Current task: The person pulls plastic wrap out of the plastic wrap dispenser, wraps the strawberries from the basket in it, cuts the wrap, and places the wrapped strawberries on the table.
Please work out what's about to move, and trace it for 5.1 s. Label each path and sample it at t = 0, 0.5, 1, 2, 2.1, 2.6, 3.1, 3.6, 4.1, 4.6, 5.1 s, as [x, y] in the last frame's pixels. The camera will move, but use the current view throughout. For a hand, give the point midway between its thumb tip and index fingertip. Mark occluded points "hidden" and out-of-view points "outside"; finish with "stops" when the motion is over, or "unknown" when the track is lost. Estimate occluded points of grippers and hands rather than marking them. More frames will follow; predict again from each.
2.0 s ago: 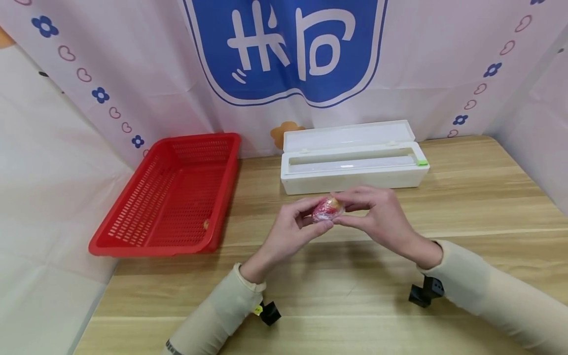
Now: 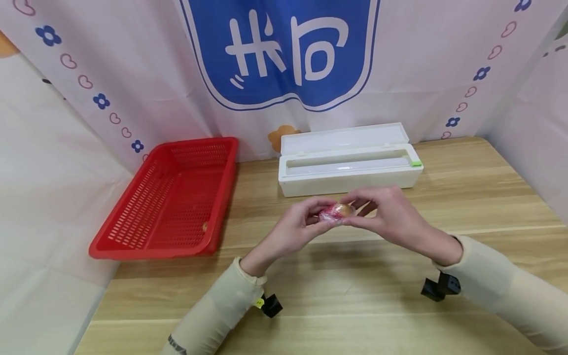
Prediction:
plastic-wrapped strawberry: [336, 213] [358, 198] [410, 174] [453, 182] stops
left hand: [330, 213] [316, 196] [290, 181] [287, 188] stops
right hand: [332, 213] [359, 196] [410, 174] [452, 180] [453, 180] [456, 181] [455, 179] [460, 170] [434, 154] [394, 152] [383, 157]

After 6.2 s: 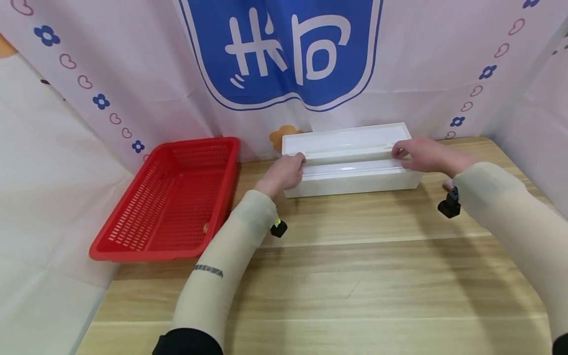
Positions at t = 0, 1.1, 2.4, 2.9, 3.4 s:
sheet of clear plastic wrap: [351, 166] [350, 156] [351, 132] [352, 122] hidden
left hand: [297, 164] [291, 155] [284, 111] [282, 93] unknown
right hand: [387, 161] [391, 146] [404, 102] [411, 79] unknown

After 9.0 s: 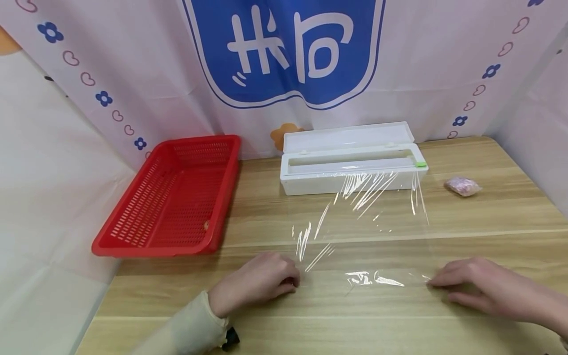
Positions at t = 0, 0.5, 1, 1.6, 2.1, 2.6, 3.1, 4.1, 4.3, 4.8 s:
red strawberry: [206, 225] [206, 225] [206, 225] [206, 225] [206, 225] [203, 223] [203, 222] [203, 220] [202, 214] [198, 203]
left hand: [287, 289] [285, 286] [256, 244] [206, 187] [207, 205] [207, 218] [210, 222] [205, 223] [205, 216] [199, 202]

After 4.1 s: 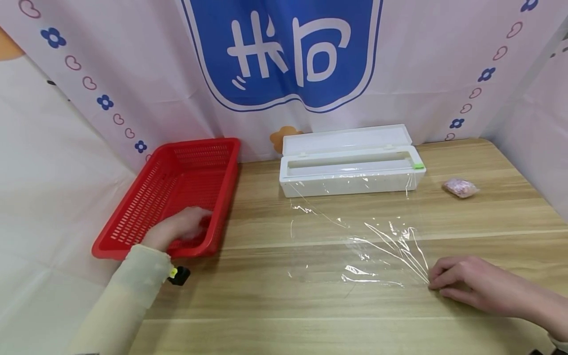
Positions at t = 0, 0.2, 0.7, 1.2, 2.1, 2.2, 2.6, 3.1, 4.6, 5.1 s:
red strawberry: [203, 222] [202, 216] [198, 205] [212, 185] [295, 205] [304, 208] [338, 230] [350, 244] [351, 254] [350, 254]
left hand: [205, 225] [205, 218] [199, 204] [211, 186] [292, 210] [301, 212] [334, 232] [347, 248] [348, 256] [348, 256]
right hand: [424, 293] [425, 293] [425, 293] [425, 293] [424, 292] [424, 292] [423, 290] [422, 290] [421, 287] [378, 287]

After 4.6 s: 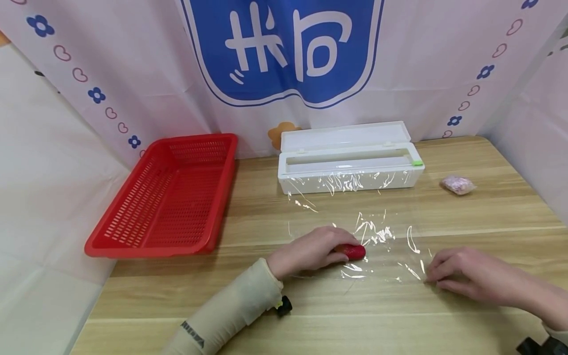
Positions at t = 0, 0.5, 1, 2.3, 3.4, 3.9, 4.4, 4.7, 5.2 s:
left hand: [348, 254] [347, 253] [347, 253] [349, 252] [346, 252] [345, 252] [342, 251] [342, 251] [332, 252]
right hand: [420, 284] [378, 285] [362, 271] [358, 246] [398, 257] [408, 235] [350, 250] [339, 252] [337, 252]

